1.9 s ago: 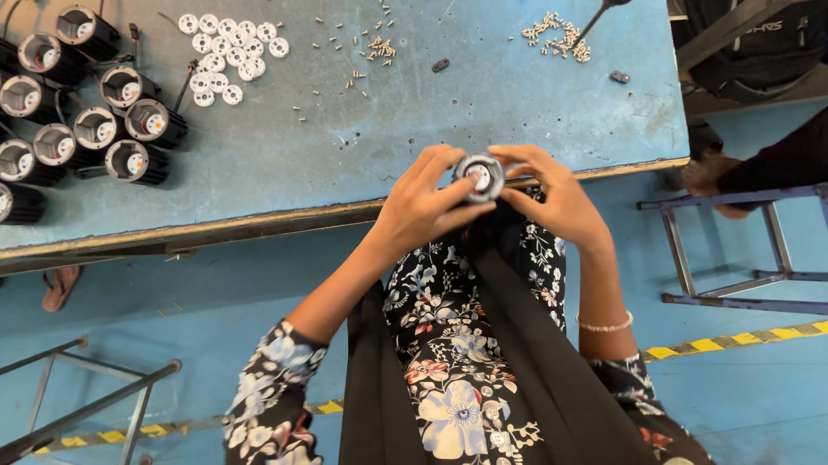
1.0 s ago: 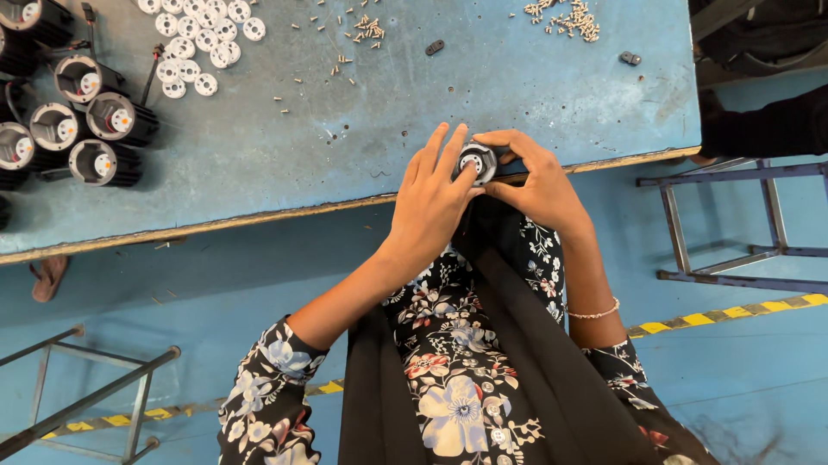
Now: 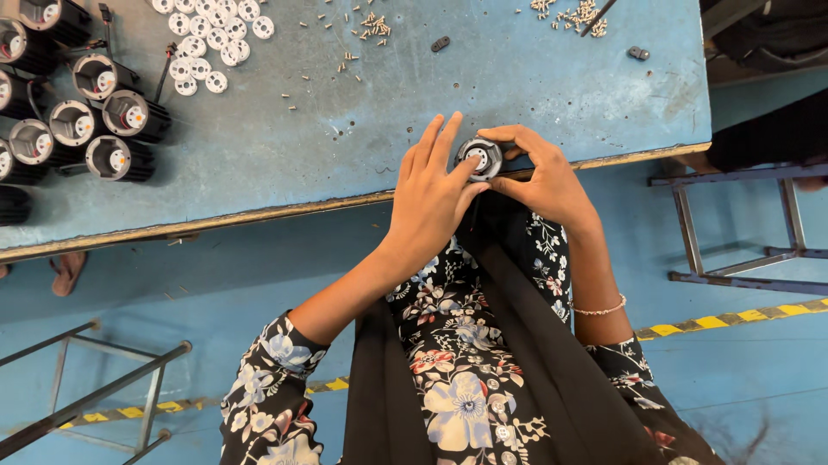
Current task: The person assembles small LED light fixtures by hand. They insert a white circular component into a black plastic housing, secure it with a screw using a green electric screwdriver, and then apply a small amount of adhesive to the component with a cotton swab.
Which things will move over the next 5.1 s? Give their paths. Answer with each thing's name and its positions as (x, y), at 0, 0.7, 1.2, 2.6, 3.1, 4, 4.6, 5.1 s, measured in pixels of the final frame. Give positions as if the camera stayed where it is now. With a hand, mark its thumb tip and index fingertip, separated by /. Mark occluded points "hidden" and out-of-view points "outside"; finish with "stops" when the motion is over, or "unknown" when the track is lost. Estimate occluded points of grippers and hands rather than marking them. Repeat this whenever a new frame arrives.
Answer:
green electric screwdriver: (600, 14) (600, 14) (600, 14) outside outside outside outside (559, 45)
right hand: (488, 183)/(485, 134) (486, 181)/(486, 134) (487, 182)/(485, 137) (581, 12)/(577, 8) (548, 2)/(564, 10) (603, 102)/(602, 85) outside (705, 109)/(598, 69)

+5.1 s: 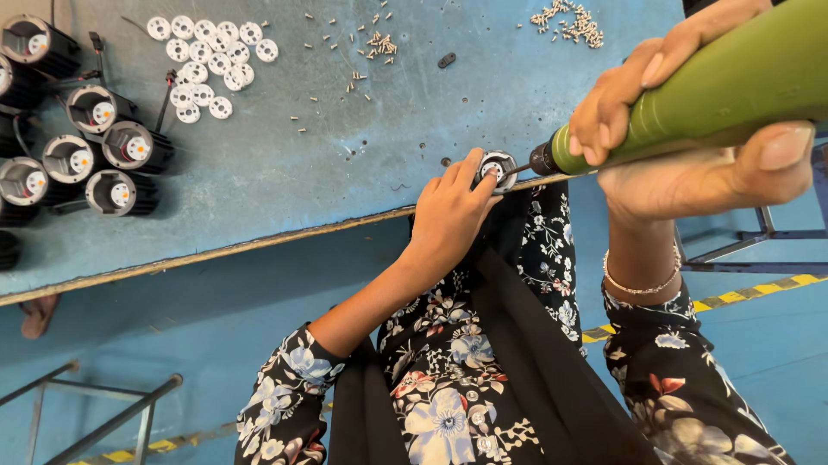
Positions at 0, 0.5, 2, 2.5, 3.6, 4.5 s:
green electric screwdriver: (705, 93) (683, 85) (819, 89) outside (754, 102) (751, 76)
left hand: (494, 201)/(491, 172) (494, 201)/(490, 172) (497, 111)/(493, 101) (516, 26)/(508, 20) (490, 193)/(485, 181) (509, 195)/(443, 133)
right hand: (794, 137)/(648, 87) (745, 116)/(626, 87) outside/(817, 45) outside/(810, 60) outside/(668, 101) outside/(700, 63)

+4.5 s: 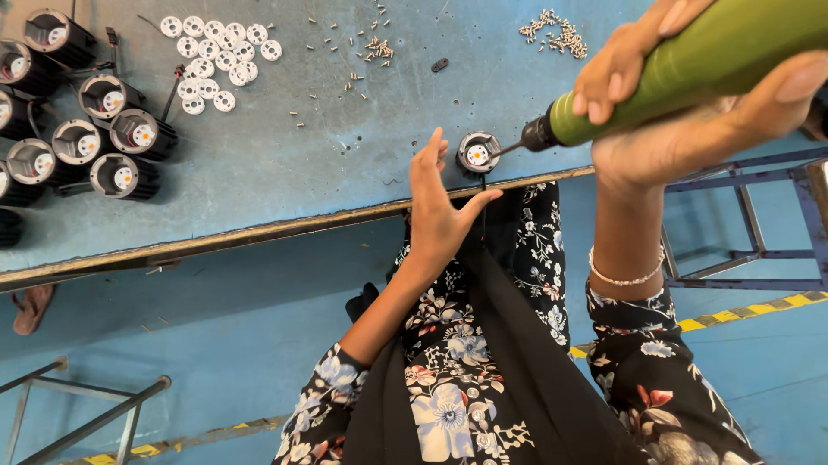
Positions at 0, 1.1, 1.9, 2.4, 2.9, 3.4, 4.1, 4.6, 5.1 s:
black round light housing with white LED insert: (477, 152) (488, 163) stops
green electric screwdriver: (692, 62) (676, 55) (668, 33) (646, 26) (625, 36) (669, 43) (660, 70) (647, 71) (640, 80)
left hand: (497, 190)/(435, 130) (497, 189)/(484, 160) (500, 185)/(487, 162) (501, 186)/(492, 162) (501, 185)/(493, 161) (502, 191)/(484, 136) stops
right hand: outside/(657, 58) (761, 74)/(623, 47) (695, 58)/(599, 41) (660, 56)/(570, 47) (640, 49)/(557, 50) (778, 35)/(629, 40) (740, 94)/(613, 70) (732, 94)/(613, 69) (683, 99)/(590, 81)

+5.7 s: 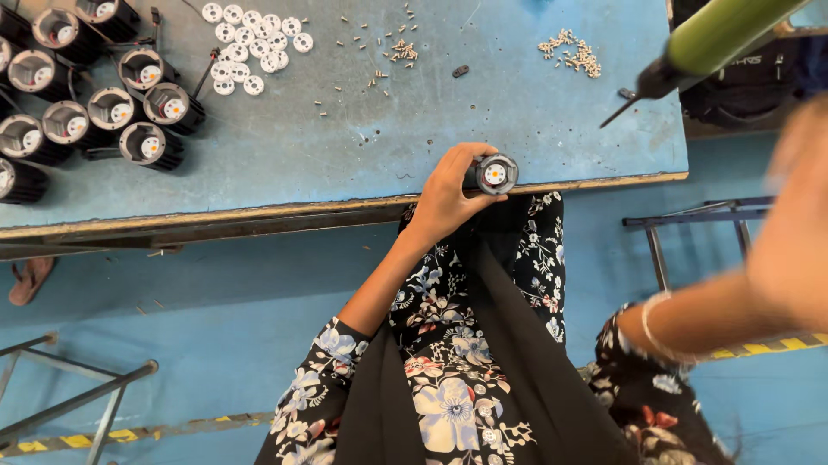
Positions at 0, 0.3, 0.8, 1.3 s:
black round light housing with white LED insert: (493, 174) (493, 175) (489, 184) (482, 200)
left hand: (504, 196)/(491, 152) (506, 197)/(487, 151) (468, 165)/(498, 171) (473, 165)/(496, 208)
right hand: (723, 206)/(622, 166) outside/(554, 415) (506, 218)/(521, 183) (501, 203)/(504, 190)

